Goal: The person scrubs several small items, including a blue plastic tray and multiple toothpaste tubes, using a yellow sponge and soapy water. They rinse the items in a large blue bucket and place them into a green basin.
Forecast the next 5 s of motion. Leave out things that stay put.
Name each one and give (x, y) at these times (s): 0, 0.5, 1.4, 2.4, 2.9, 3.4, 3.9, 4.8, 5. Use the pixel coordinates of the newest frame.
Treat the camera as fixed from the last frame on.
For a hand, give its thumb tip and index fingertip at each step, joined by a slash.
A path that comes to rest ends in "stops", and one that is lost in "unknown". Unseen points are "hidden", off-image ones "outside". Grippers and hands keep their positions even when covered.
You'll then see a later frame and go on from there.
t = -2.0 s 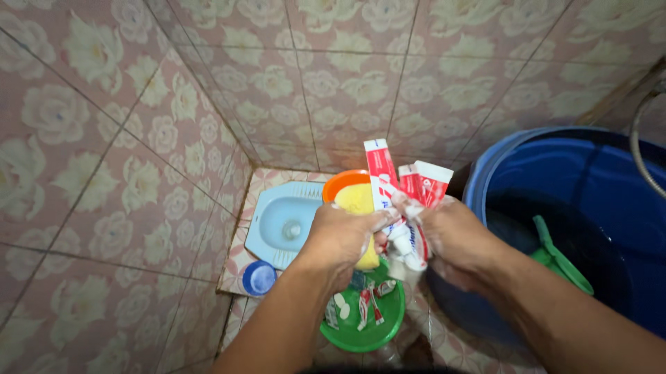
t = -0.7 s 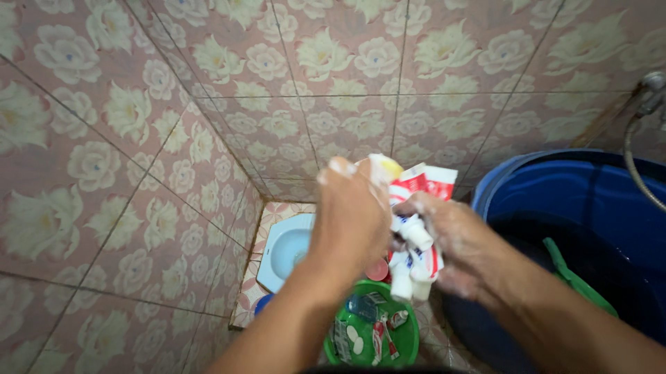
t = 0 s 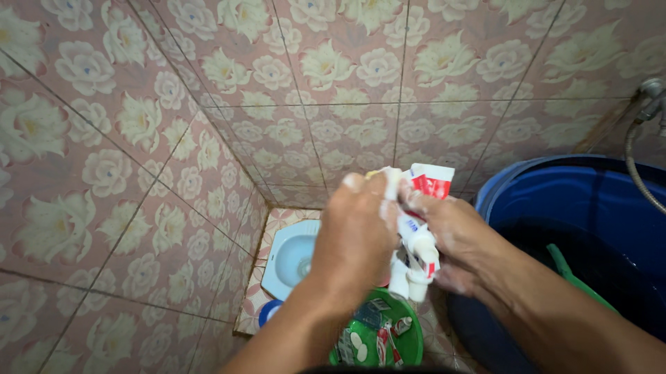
yellow sponge: (377, 177) (434, 228) (416, 204) (391, 172) (420, 184) (434, 213) (358, 182) (435, 192) (380, 179)
bunch of red and white toothpaste tubes: (419, 229) (439, 199) (426, 207) (409, 250) (446, 201) (455, 219) (422, 220) (449, 244) (443, 217)
left hand: (388, 202)/(386, 182) (459, 236)/(433, 196) (422, 225)/(411, 191) (387, 171)/(381, 157) (413, 194)/(406, 172) (437, 247)/(424, 193) (383, 184)/(378, 181) (419, 213)/(427, 183) (400, 191)/(397, 178)
right hand: (405, 191)/(389, 200) (443, 150)/(399, 181) (404, 177)/(379, 186) (414, 166)/(371, 188) (415, 184)/(405, 189) (477, 176)/(477, 181) (464, 152)/(439, 204) (442, 154)/(413, 164) (455, 161)/(440, 163)

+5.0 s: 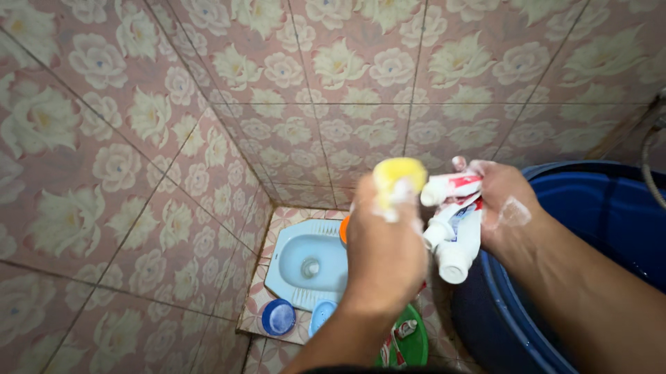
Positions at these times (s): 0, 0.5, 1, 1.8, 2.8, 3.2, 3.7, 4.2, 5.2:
yellow sponge: (399, 180) (379, 196) (387, 212) (401, 172) (394, 160) (429, 187) (385, 145) (444, 178) (377, 146)
bunch of red and white toothpaste tubes: (456, 220) (423, 197) (434, 195) (437, 231) (426, 213) (434, 224) (399, 248) (455, 198) (420, 190)
left hand: (420, 193)/(416, 179) (424, 208)/(399, 192) (441, 235)/(423, 209) (405, 188)/(394, 167) (398, 175)/(396, 142) (423, 210)/(430, 161) (387, 159)/(381, 144) (451, 212)/(429, 165) (391, 162)/(378, 144)
right hand: (470, 163)/(456, 164) (431, 136)/(408, 142) (429, 147)/(428, 171) (422, 167)/(394, 190) (405, 185)/(391, 200) (407, 205)/(392, 187) (385, 248)/(379, 252) (438, 161)/(410, 171) (406, 174)/(386, 189)

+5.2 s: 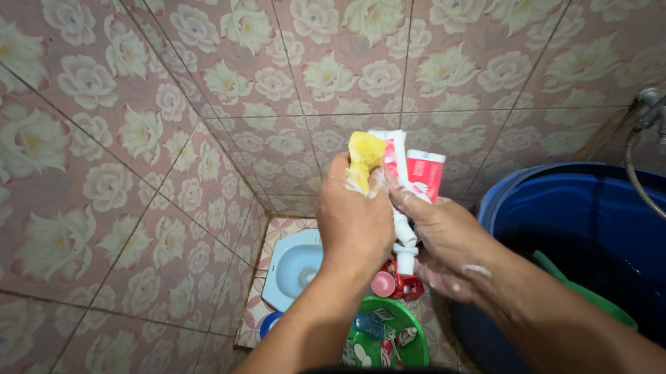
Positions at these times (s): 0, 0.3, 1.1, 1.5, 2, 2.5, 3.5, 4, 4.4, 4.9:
yellow sponge: (364, 156) (396, 168) (353, 178) (340, 175) (387, 180) (391, 158) (379, 142) (357, 174) (407, 170) (336, 144)
bunch of red and white toothpaste tubes: (408, 197) (417, 204) (396, 225) (392, 237) (415, 202) (418, 194) (404, 212) (407, 232) (436, 219) (396, 224)
left hand: (379, 171)/(365, 154) (405, 192)/(391, 153) (342, 175)/(362, 172) (360, 175)/(360, 179) (405, 203)/(388, 185) (390, 182)/(374, 137) (391, 164)/(376, 133) (372, 174)/(369, 180) (415, 187)/(402, 144) (352, 151)/(332, 138)
right hand: (393, 182)/(375, 198) (394, 195)/(378, 194) (377, 228)/(371, 246) (372, 218)/(370, 236) (409, 154)/(375, 190) (399, 180)/(384, 185) (377, 197)/(373, 214) (383, 223)/(379, 235) (411, 200)/(397, 200) (384, 210)/(371, 235)

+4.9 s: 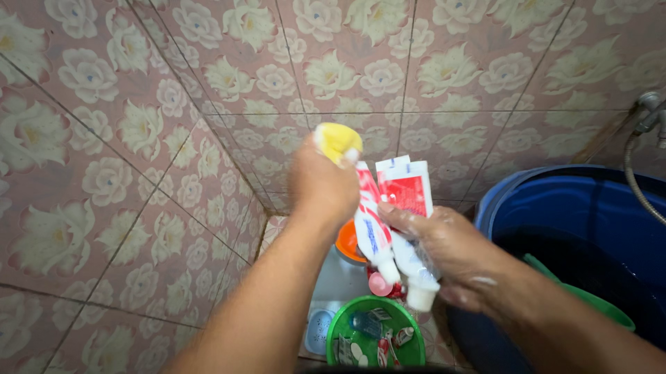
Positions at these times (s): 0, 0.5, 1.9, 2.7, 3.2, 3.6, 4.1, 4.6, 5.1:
yellow sponge: (338, 142) (387, 155) (408, 171) (403, 155) (437, 190) (429, 183) (387, 170) (443, 143) (404, 166)
bunch of red and white toothpaste tubes: (396, 223) (415, 221) (444, 181) (429, 186) (455, 181) (468, 168) (450, 164) (466, 133) (448, 160)
left hand: (354, 149)/(334, 136) (384, 178)/(389, 171) (435, 180)/(438, 186) (402, 173)/(391, 143) (448, 195)/(440, 179) (437, 190)/(422, 172) (406, 181)/(391, 171) (449, 166)/(437, 143) (427, 182)/(416, 169)
right hand: (385, 209)/(372, 234) (389, 207)/(380, 216) (424, 173)/(408, 180) (420, 164)/(400, 174) (440, 165)/(426, 169) (447, 156)/(433, 161) (430, 163)/(411, 168) (437, 156)/(423, 173) (420, 126)/(405, 160)

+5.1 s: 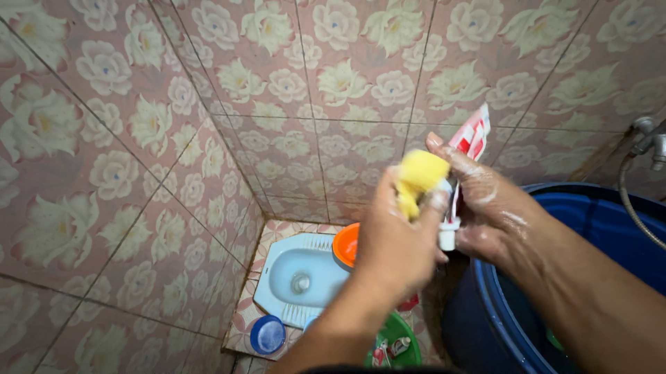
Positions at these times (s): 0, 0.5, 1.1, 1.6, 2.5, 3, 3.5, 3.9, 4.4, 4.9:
yellow sponge: (418, 177) (427, 174) (472, 193) (455, 190) (412, 184) (380, 156) (376, 158) (461, 213) (409, 188) (395, 185)
bunch of red and white toothpaste tubes: (460, 173) (459, 176) (466, 160) (443, 179) (428, 224) (411, 228) (421, 218) (443, 199) (469, 176) (463, 176)
left hand: (441, 193)/(429, 180) (436, 199)/(410, 192) (480, 217)/(459, 167) (445, 220)/(451, 177) (434, 188)/(428, 177) (403, 153)/(403, 151) (377, 153)/(383, 159) (458, 219)/(467, 182) (457, 202)/(441, 194) (425, 188)/(432, 197)
right hand: (434, 138)/(416, 171) (454, 135)/(425, 146) (475, 129)/(431, 153) (457, 153)/(420, 179) (408, 190)/(394, 206) (383, 226)/(384, 237) (402, 184)/(394, 206) (454, 170)/(441, 176) (447, 152)/(434, 170) (455, 143)/(446, 154)

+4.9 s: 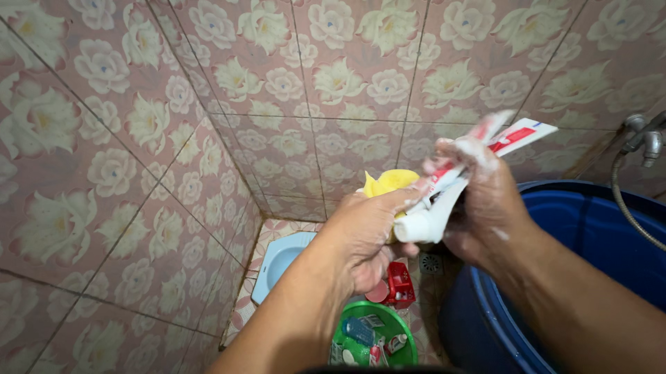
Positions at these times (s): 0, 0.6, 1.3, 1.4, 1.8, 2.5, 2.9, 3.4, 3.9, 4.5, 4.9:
yellow sponge: (390, 184) (409, 186) (453, 194) (430, 188) (404, 181) (429, 168) (424, 172) (336, 195) (342, 171) (370, 171) (364, 172)
bunch of red and white toothpaste tubes: (458, 176) (467, 163) (492, 176) (469, 177) (458, 171) (449, 167) (431, 194) (399, 216) (394, 238) (408, 240) (407, 240)
left hand: (419, 186)/(426, 196) (452, 187)/(431, 176) (452, 208)/(451, 172) (423, 205)/(428, 182) (432, 186)/(429, 175) (426, 190)/(431, 156) (413, 165)/(414, 155) (320, 167)/(343, 172) (362, 170)/(343, 167) (421, 187)/(388, 170) (410, 188)/(378, 172)
right hand: (450, 142)/(441, 153) (442, 149)/(442, 162) (479, 158)/(454, 172) (457, 145)/(432, 166) (446, 125)/(423, 155) (430, 159)/(402, 172) (411, 182)/(393, 193) (389, 220)/(372, 215) (389, 190)/(364, 235) (387, 230)/(386, 244) (384, 237)/(379, 252)

